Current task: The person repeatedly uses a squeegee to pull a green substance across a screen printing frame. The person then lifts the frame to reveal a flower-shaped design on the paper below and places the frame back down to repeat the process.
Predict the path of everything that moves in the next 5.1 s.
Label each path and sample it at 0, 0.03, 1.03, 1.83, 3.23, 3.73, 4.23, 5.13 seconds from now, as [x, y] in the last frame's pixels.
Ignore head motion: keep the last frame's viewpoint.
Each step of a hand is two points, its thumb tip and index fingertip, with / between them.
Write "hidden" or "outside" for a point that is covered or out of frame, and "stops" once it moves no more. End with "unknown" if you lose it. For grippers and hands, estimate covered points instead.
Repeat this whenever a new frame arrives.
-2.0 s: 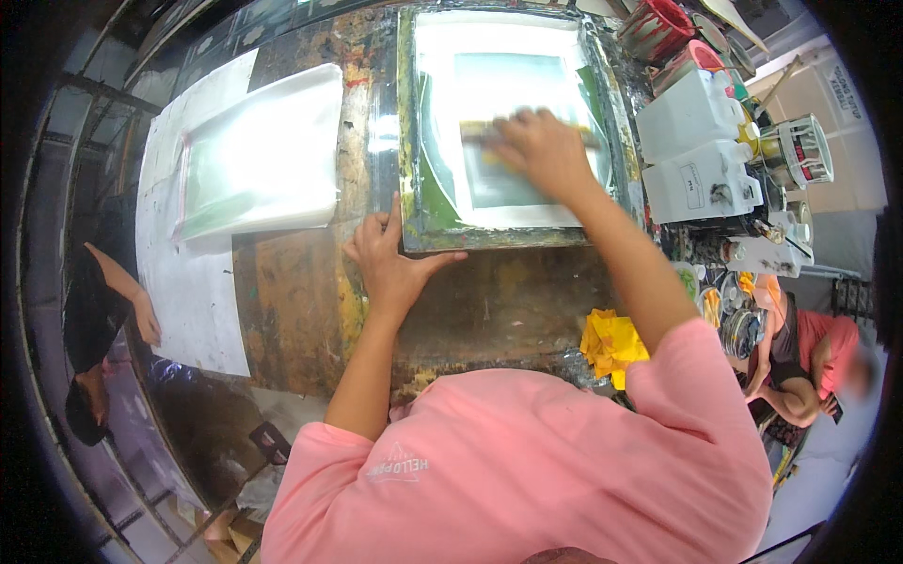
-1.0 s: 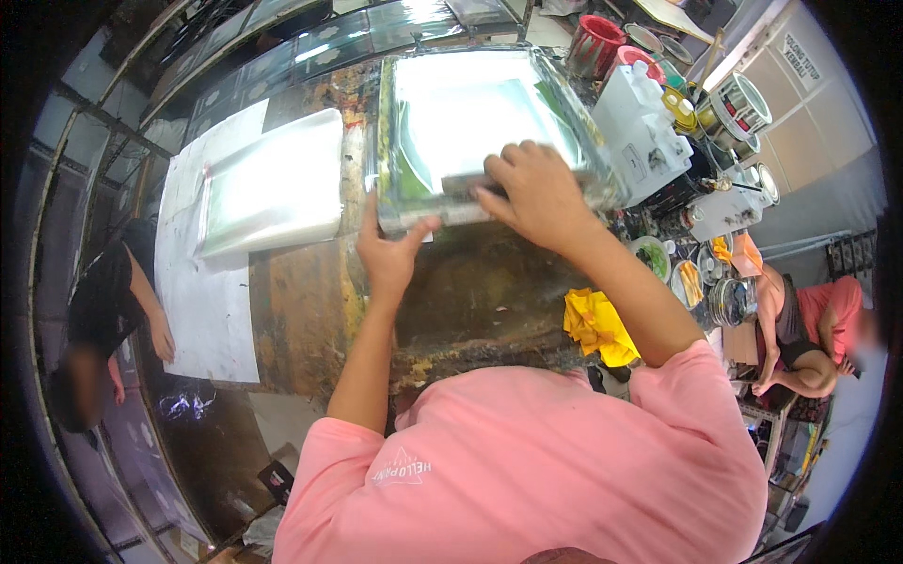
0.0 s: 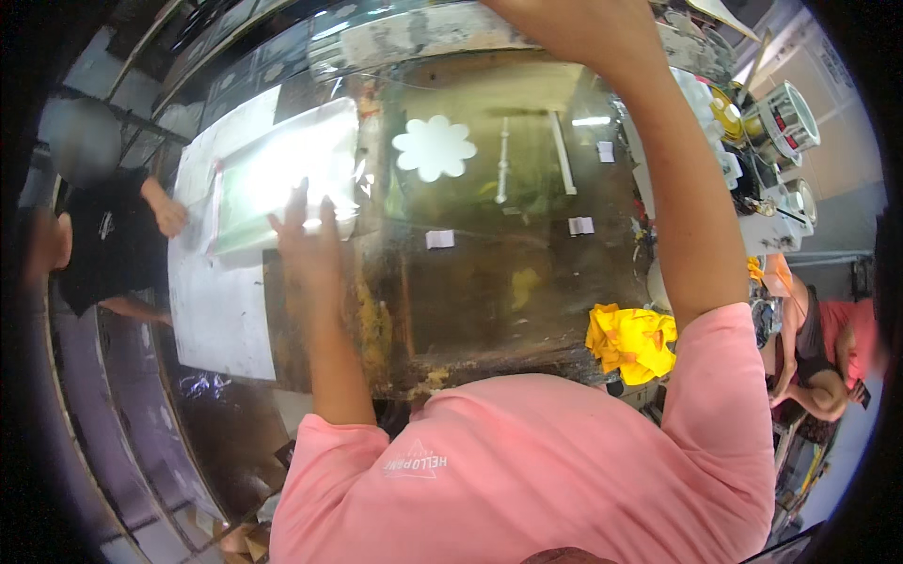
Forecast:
wooden squeegee: hidden hidden outside hidden hidden hidden [539, 80] [508, 86]
screen printing frame: [515, 28] [504, 24] [491, 22] [523, 31] [516, 36] [516, 36] [507, 88] [501, 130]
clear plastic sheet: [435, 148] [416, 151] [179, 328] hidden hidden hidden hidden hidden
clear plastic sheet: hidden hidden [279, 180] [473, 140] [491, 149] [488, 148] [499, 187] [499, 187]
left hand: [333, 192]/[309, 172] [313, 200]/[291, 180] [340, 200]/[322, 185] [554, 246]/[531, 170] [594, 261]/[571, 179] [591, 256]/[568, 180] [441, 160]/[375, 129] [471, 260]/[410, 205]
right hand: outside outside outside outside outside outside [485, 89]/[523, 65] [473, 96]/[486, 82]

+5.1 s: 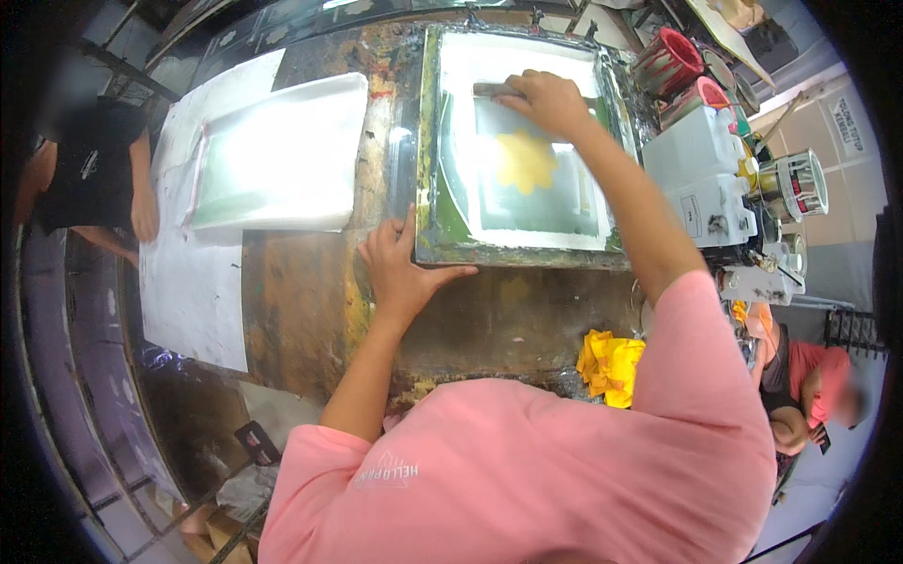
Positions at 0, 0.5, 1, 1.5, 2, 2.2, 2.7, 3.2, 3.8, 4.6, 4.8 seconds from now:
wooden squeegee: [533, 96] [549, 158] [600, 145] outside outside outside outside hidden hidden hidden hidden
screen printing frame: [525, 147] [525, 147] [563, 129] [590, 24] [552, 19] [545, 25] [541, 18] [578, 29] [548, 50] [548, 52] [564, 74]
clear plastic sheet: [529, 214] [529, 214] [529, 214] [539, 169] [280, 175] [207, 188] [128, 335] [128, 335] [128, 335] hidden hidden
clear plastic sheet: hidden hidden hidden hidden hidden hidden [274, 155] [376, 144] [504, 158] [510, 163] [530, 178]
left hand: [470, 273]/[413, 206] [474, 268]/[411, 198] [467, 205]/[386, 141] [485, 229]/[433, 180] [235, 211]/[216, 194] [181, 232]/[161, 222] [339, 190]/[323, 166] [467, 206]/[432, 165] [594, 273]/[568, 195] [591, 271]/[572, 206] [482, 159]/[414, 106]
right hand: [495, 100]/[510, 87] [509, 164]/[526, 148] [544, 147]/[577, 131] outside outside outside outside outside outside outside [545, 25]/[600, 42]

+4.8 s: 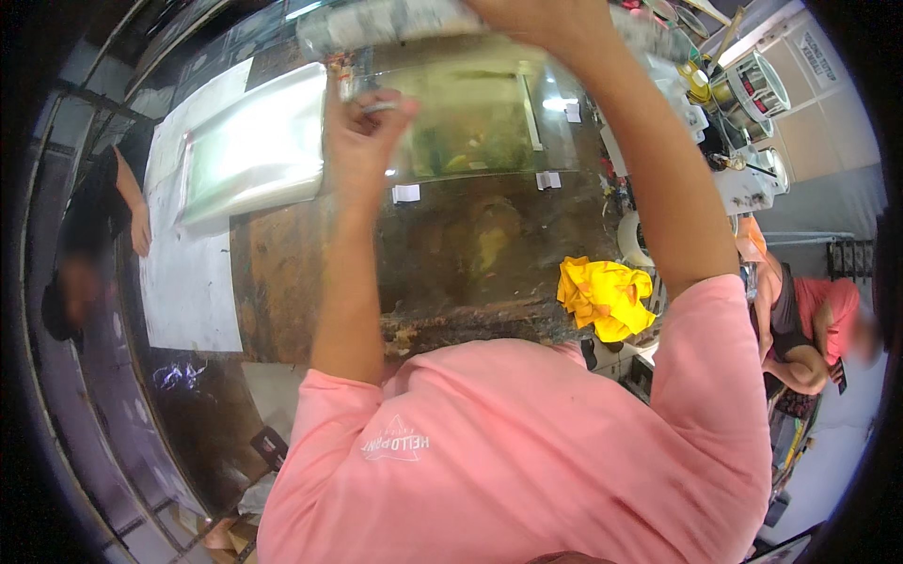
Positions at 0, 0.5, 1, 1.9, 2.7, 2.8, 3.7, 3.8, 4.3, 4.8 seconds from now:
wooden squeegee: hidden [507, 117] hidden hidden [518, 4] [517, 69] [471, 30] [477, 42] [504, 144] outside
screen printing frame: [477, 17] [472, 80] [349, 21] hidden [490, 44] [476, 67] [479, 108] [479, 108] [486, 82] outside
left hand: [416, 99]/[360, 74] [420, 159]/[357, 130] [538, 245]/[513, 166] [542, 241]/[525, 171] [416, 120]/[369, 101] [407, 143]/[354, 110] [433, 225]/[370, 167] [433, 224]/[368, 167] [420, 180]/[363, 146] [435, 212]/[372, 167]
right hand: outside [477, 130]/[493, 106] outside outside outside [457, 72]/[480, 52] [438, 38]/[454, 32] [439, 50]/[456, 41] [464, 155]/[486, 128] outside

